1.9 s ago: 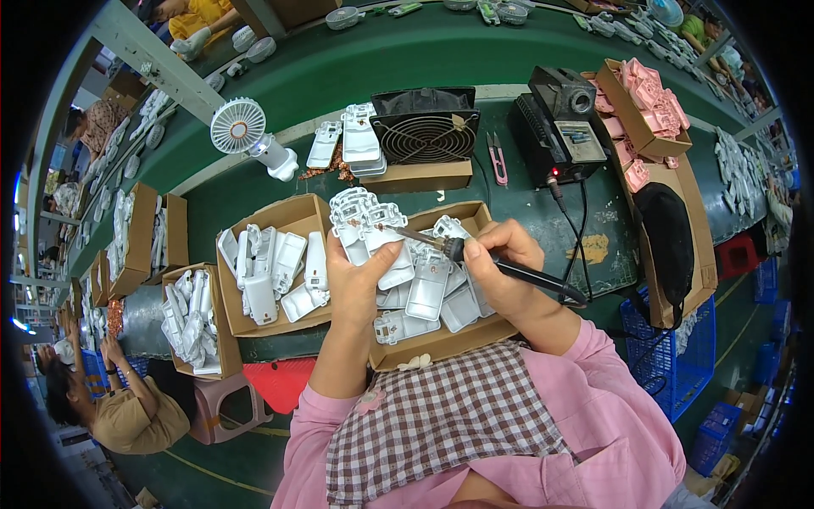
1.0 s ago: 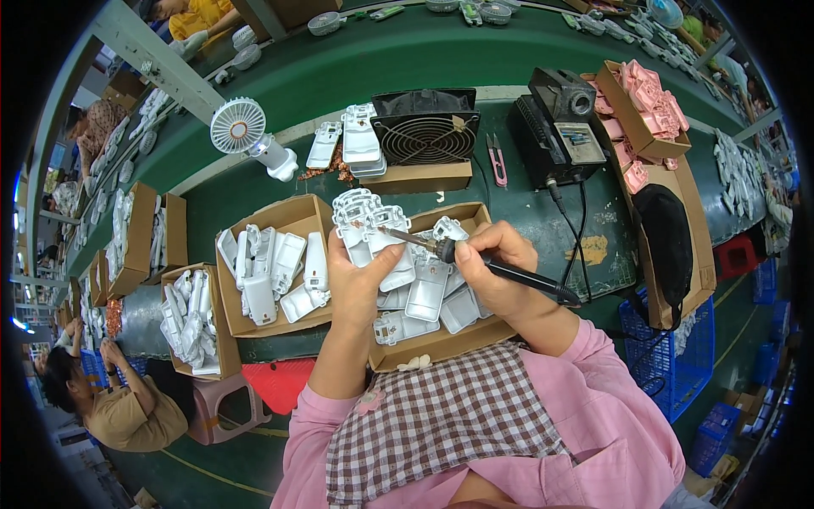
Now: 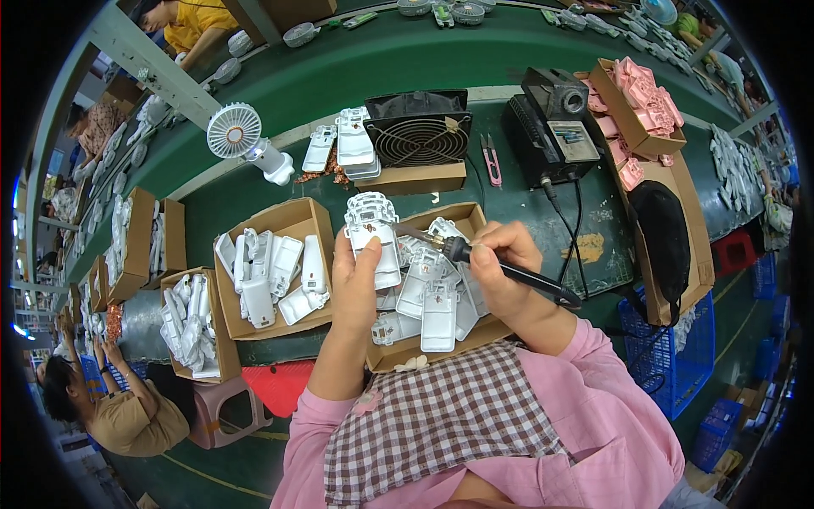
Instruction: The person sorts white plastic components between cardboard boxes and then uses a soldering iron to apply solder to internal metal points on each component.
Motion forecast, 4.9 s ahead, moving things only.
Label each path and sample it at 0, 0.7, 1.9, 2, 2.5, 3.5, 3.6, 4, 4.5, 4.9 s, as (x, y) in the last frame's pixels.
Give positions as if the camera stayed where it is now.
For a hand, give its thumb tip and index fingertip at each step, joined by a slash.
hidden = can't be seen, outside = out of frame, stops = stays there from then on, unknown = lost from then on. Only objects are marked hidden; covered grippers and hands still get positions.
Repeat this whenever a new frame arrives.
stack of white plastic housings: (373, 235) (371, 236) (371, 235) (371, 236) (373, 236) (379, 238) (379, 238) (378, 240) (362, 232) (357, 231)
left hand: (370, 240)/(375, 226) (370, 240)/(360, 221) (376, 239)/(363, 224) (376, 239)/(363, 224) (377, 239)/(365, 225) (384, 242)/(371, 227) (383, 242)/(370, 227) (382, 247)/(380, 229) (376, 245)/(355, 218) (371, 242)/(348, 223)
right hand: (468, 253)/(482, 250) (459, 247)/(471, 251) (456, 255)/(471, 257) (456, 254)/(471, 257) (452, 254)/(467, 257) (452, 254)/(469, 256) (451, 254)/(468, 255) (469, 255)/(483, 256) (464, 257)/(478, 258) (455, 255)/(470, 257)

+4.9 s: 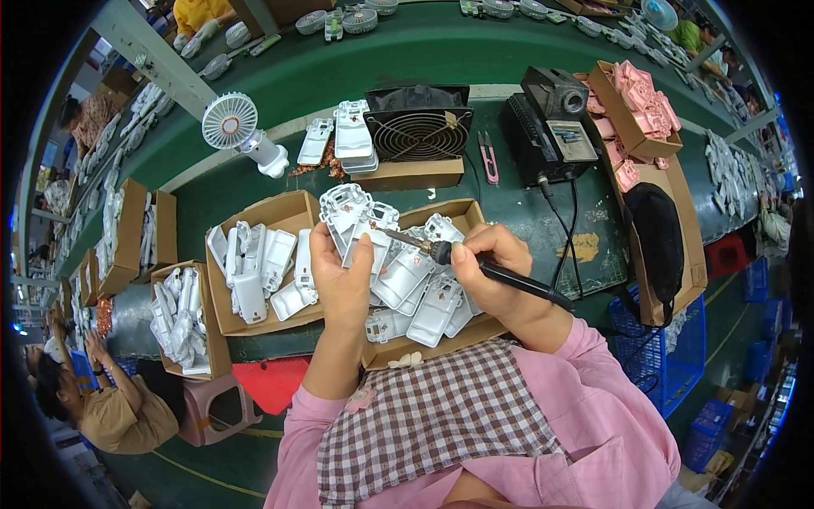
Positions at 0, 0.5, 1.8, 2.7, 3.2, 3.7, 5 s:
stack of white plastic housings: (352, 225) (352, 226) (362, 227) (379, 239) (369, 236) stops
left hand: (366, 237)/(344, 217) (367, 237)/(344, 218) (373, 241)/(351, 220) (380, 240)/(383, 227) (372, 237)/(367, 227) (373, 239)/(376, 228) (370, 238)/(365, 226)

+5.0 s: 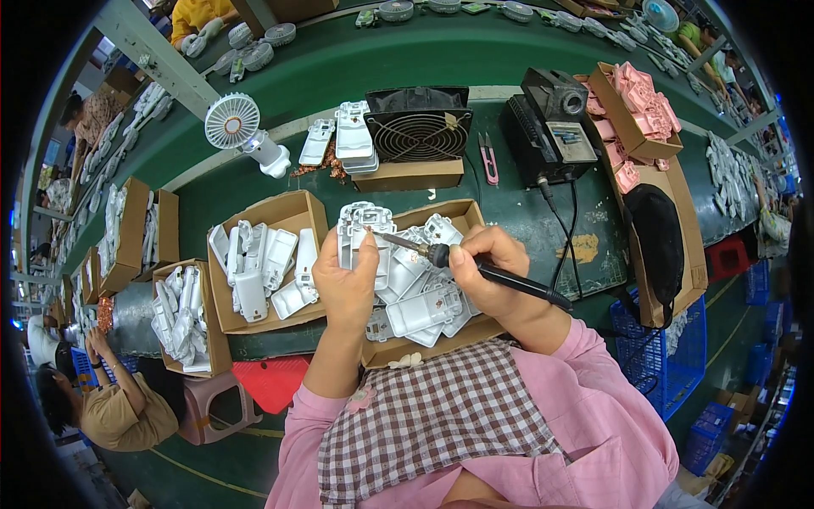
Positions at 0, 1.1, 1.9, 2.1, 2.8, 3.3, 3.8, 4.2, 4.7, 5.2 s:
black soldering iron: (476, 267) (476, 265) (480, 264) (477, 264) (474, 263) (474, 263) (476, 260) (476, 259) (492, 254) (483, 253)
stack of white plastic housings: (365, 239) hidden (365, 240) (366, 241) (369, 241) (369, 241) (372, 243) (375, 242) (374, 267) (251, 281)
right hand: (450, 254)/(464, 255) (449, 252)/(463, 253) (457, 248)/(471, 252) (451, 249)/(464, 250) (446, 249)/(459, 251) (444, 250)/(457, 252) (449, 247)/(462, 249) (448, 246)/(460, 249) (479, 239)/(489, 246) (465, 241)/(478, 245)

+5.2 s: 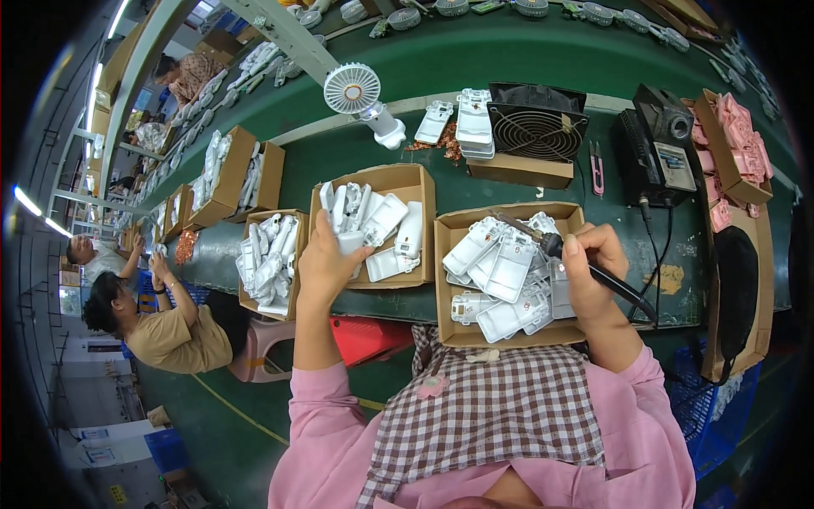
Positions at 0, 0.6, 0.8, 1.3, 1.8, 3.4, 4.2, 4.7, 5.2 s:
stack of white plastic housings: hidden hidden hidden (361, 200) (323, 183) (330, 224) (338, 216) (353, 215) (356, 207)
left hand: (364, 249)/(327, 212) (353, 239)/(344, 182) (356, 265)/(364, 216) (360, 217)/(361, 182) (332, 191)/(336, 172) (328, 229)/(333, 216) (332, 219)/(322, 212) (354, 229)/(346, 203) (349, 217)/(346, 193)

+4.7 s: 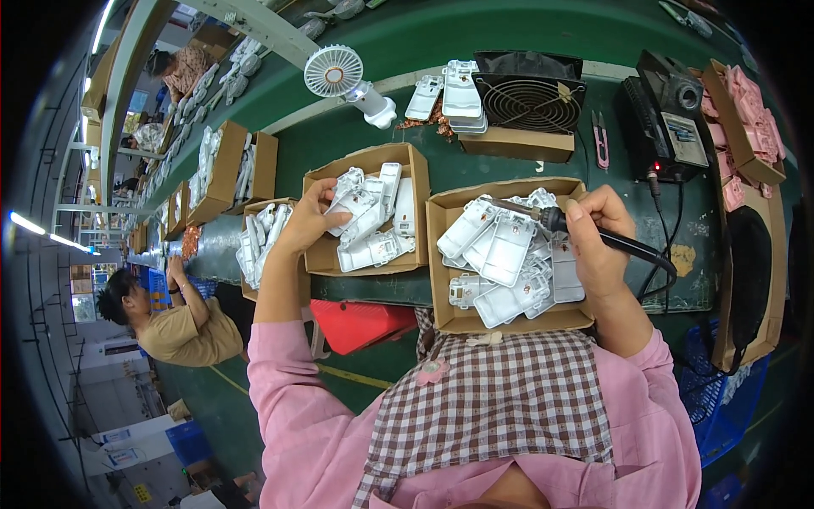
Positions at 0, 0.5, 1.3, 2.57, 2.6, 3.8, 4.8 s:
black soldering iron: (588, 231) (588, 232) (586, 228) (590, 227) (590, 227) (600, 246) (580, 241)
stack of white plastic housings: (346, 200) (348, 191) (359, 231) (356, 229) (355, 229) (458, 193) (459, 188)
left hand: (347, 214)/(338, 187) (342, 202)/(337, 178) (359, 238)/(353, 208) (342, 239)/(351, 212) (342, 238)/(353, 210) (485, 214)/(459, 173) (487, 209)/(457, 174)

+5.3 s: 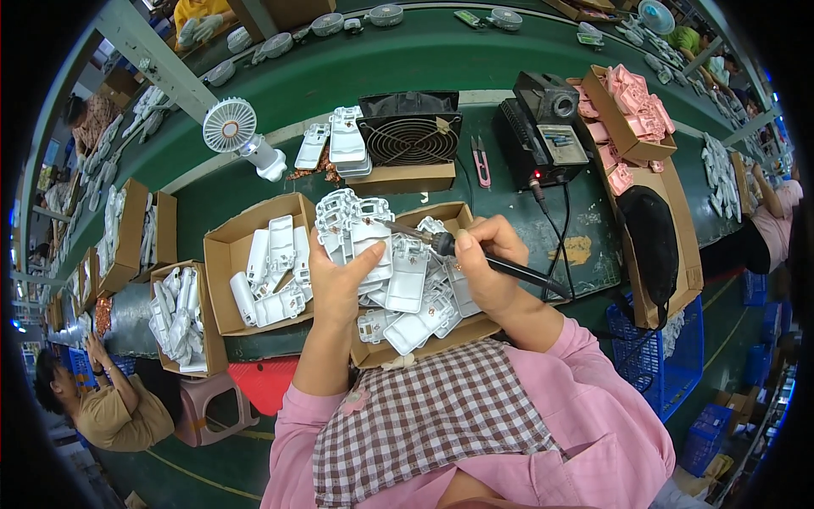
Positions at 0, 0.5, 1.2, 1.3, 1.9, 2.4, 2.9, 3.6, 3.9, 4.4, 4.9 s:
left hand: (380, 245)/(349, 218) (385, 248)/(357, 220) (381, 241)/(359, 213) (358, 238)/(356, 210) (363, 242)/(346, 220) (362, 241)/(347, 219) (362, 242)/(347, 221) (368, 246)/(354, 223) unknown
right hand: (453, 239)/(461, 244) (451, 240)/(461, 244) (476, 242)/(482, 246) (476, 241)/(482, 247) (449, 246)/(458, 251) (447, 244)/(457, 251) (450, 245)/(459, 250) (446, 246)/(457, 251) (444, 244)/(454, 252) (471, 245)/(479, 249) (453, 246)/(461, 250)

